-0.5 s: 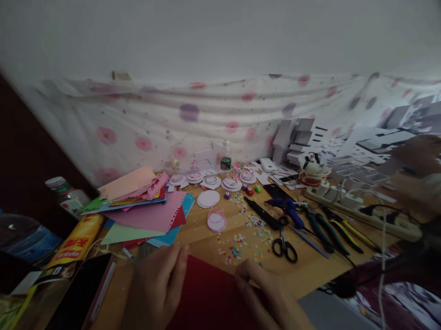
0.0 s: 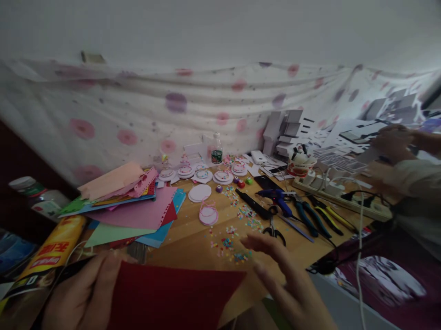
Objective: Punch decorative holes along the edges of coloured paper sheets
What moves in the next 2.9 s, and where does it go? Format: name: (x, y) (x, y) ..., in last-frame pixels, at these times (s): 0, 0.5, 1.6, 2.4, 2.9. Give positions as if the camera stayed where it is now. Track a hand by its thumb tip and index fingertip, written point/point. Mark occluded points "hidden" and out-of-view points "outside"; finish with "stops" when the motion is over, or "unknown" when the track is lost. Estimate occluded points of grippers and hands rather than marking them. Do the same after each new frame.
dark red paper sheet: (210, 300) (219, 305) (224, 296) (226, 296) (219, 292)
right hand: (252, 261)/(246, 244) (219, 283)/(201, 299) (250, 272)/(239, 283) (236, 274)/(222, 279) (264, 265)/(256, 273)

